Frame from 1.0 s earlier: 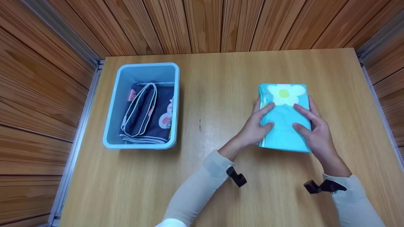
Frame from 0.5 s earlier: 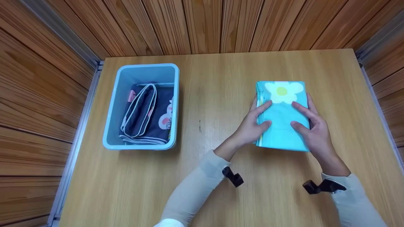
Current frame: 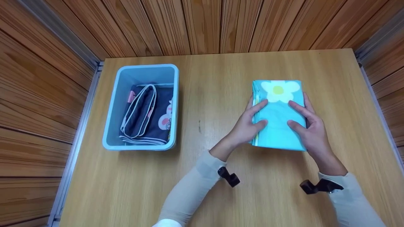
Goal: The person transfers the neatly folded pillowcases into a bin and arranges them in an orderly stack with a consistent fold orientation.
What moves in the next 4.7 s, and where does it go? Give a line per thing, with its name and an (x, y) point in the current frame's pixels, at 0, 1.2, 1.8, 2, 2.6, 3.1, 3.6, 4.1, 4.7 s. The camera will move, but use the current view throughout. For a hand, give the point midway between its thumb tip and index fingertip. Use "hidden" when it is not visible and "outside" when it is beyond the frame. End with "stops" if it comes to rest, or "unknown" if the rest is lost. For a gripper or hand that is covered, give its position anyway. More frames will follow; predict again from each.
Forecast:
folded turquoise pillowcase with flower print: (278, 115) (260, 111) (249, 111) (245, 110) (233, 108) (221, 107) (209, 107) (196, 107) (177, 109)
left hand: (270, 109) (252, 106) (242, 106) (237, 105) (224, 104) (212, 103) (200, 103) (185, 103) (166, 104)
right hand: (291, 111) (273, 107) (262, 107) (258, 107) (247, 104) (236, 103) (224, 101) (211, 101) (192, 104)

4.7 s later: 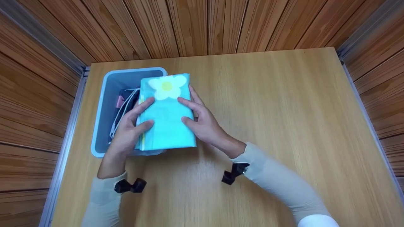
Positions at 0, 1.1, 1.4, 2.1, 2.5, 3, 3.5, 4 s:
folded turquoise pillowcase with flower print: (167, 112) (139, 113) (135, 113) (132, 114) (132, 114) (143, 123) stops
left hand: (155, 108) (129, 109) (127, 108) (124, 108) (124, 108) (117, 103) (122, 104) (139, 91)
right hand: (182, 107) (156, 109) (152, 109) unknown

